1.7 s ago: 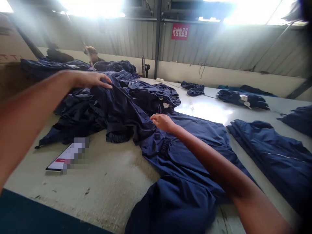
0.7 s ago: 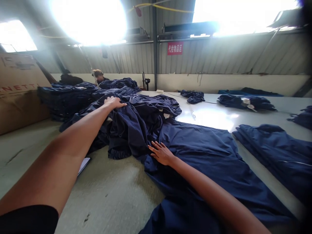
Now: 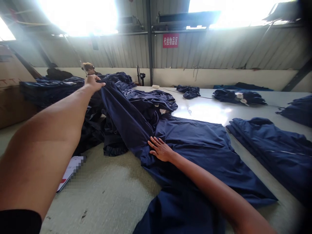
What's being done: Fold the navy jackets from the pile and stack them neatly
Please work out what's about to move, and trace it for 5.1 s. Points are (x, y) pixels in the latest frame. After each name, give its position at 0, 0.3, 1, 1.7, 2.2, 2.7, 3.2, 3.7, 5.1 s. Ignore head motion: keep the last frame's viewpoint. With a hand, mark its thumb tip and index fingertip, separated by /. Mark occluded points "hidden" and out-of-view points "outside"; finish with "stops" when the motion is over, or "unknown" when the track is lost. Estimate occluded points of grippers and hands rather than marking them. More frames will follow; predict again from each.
navy hooded jacket: (195, 162) (195, 164) (199, 172) (196, 172) (198, 169) (193, 166) (191, 166) (194, 173) (194, 173)
left hand: (107, 84)/(102, 81) (113, 76)/(107, 74) (165, 114)/(168, 117) (142, 174)/(148, 169) (157, 140)/(160, 135) (160, 143)/(159, 133) (161, 156)/(159, 139) (155, 135)/(157, 129) (163, 143)/(164, 136)
right hand: (150, 152)/(148, 142) (153, 148)/(149, 140) (172, 125)/(166, 127) (229, 136)/(225, 135) (228, 137)/(226, 138) (233, 157)/(229, 149) (210, 170)/(208, 155) (156, 145)/(160, 136) (164, 149)/(164, 142)

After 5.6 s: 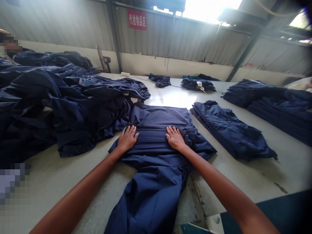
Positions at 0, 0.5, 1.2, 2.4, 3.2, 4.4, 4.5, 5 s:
navy hooded jacket: (158, 151) (158, 151) (158, 151) (164, 175) (163, 155) (168, 141) (168, 142) (164, 137)
left hand: (138, 134)/(137, 128) (137, 135)/(137, 128) (121, 188)/(135, 185) (121, 226)/(135, 230) (152, 188)/(155, 169) (157, 129)/(158, 124) (159, 129)/(160, 124) (153, 124)/(153, 120)
right hand: (167, 135)/(167, 129) (179, 137)/(177, 131) (194, 192)/(185, 181) outside/(211, 233) (181, 180)/(176, 167) (178, 136)/(176, 130) (180, 138)/(178, 132) (174, 130)/(170, 125)

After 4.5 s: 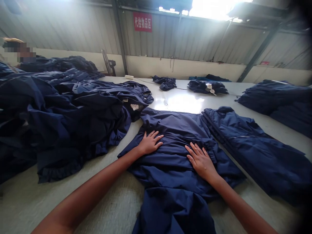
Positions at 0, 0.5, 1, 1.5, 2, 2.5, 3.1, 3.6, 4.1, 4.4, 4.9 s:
navy hooded jacket: (173, 161) (168, 153) (166, 152) (167, 152) (166, 149) (172, 160) (172, 170) (169, 143) (167, 144) stops
left hand: (162, 143)/(163, 136) (155, 136)/(155, 130) (153, 117)/(151, 110) (153, 113)/(151, 109) (154, 112)/(154, 108) (129, 221)/outside outside (162, 132)/(162, 125) (160, 136)/(163, 126) (160, 130)/(162, 130) (165, 129)/(166, 126)
right hand: (189, 155)/(185, 147) (180, 144)/(176, 137) (186, 125)/(186, 120) (188, 119)/(190, 117) (189, 113)/(190, 111) outside/(207, 232) outside (190, 129)/(188, 128) (181, 145)/(178, 140) (179, 140)/(175, 138) (197, 128)/(197, 121)

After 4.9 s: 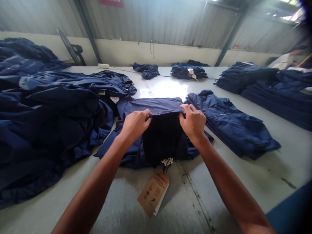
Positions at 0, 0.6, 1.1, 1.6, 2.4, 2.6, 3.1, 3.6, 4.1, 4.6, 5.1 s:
left hand: (150, 119)/(151, 116) (141, 127)/(147, 120) (141, 119)/(146, 112) (143, 118)/(145, 109) (131, 131)/(144, 115) (129, 137)/(142, 131) (154, 134)/(155, 132) (159, 143)/(152, 122) (161, 137)/(161, 126) (162, 138)/(160, 129) (162, 138)/(160, 129)
right hand: (182, 113)/(181, 107) (185, 128)/(179, 122) (182, 114)/(179, 110) (185, 113)/(182, 110) (193, 131)/(188, 121) (198, 136)/(191, 127) (182, 130)/(182, 118) (163, 142)/(170, 122) (164, 135)/(161, 126) (164, 136)/(161, 128) (161, 154)/(154, 150)

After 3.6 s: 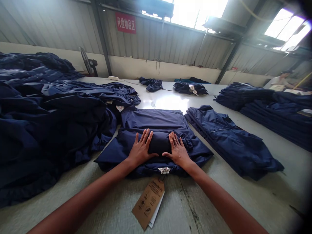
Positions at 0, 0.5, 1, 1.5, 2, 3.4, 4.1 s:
cardboard hang tags: (149, 203) (149, 203) (149, 203) (149, 203) (150, 206) (164, 211) (171, 195)
left hand: (158, 153)/(153, 132) (161, 148)/(161, 136) (161, 149)/(160, 139) stops
right hand: (162, 153)/(170, 134) (163, 146)/(161, 136) (163, 147)/(160, 139) (159, 164)/(153, 159) (153, 232)/(141, 208) (157, 204)/(151, 197) (153, 215)/(150, 210)

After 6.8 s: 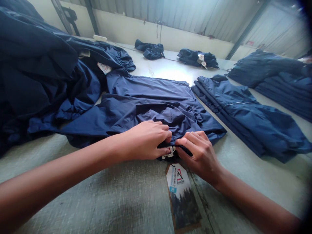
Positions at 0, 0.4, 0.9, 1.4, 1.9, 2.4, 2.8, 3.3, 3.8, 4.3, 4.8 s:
left hand: (170, 150)/(166, 145) (168, 148)/(165, 145) (163, 146)/(164, 147) (157, 150)/(159, 151) (168, 133)/(165, 138) (162, 139)/(164, 124) (157, 125)/(161, 114) (155, 127)/(161, 114) (155, 129)/(160, 119) (155, 133)/(159, 122) (141, 108)/(146, 101)
right hand: (178, 146)/(177, 147) (180, 146)/(181, 149) (174, 150)/(177, 150) (171, 157)/(175, 154) (178, 151)/(170, 142) (171, 151)/(168, 135) (182, 135)/(177, 122) (179, 138)/(172, 124) (177, 138)/(171, 128) (176, 141)/(170, 131) (183, 124)/(177, 119)

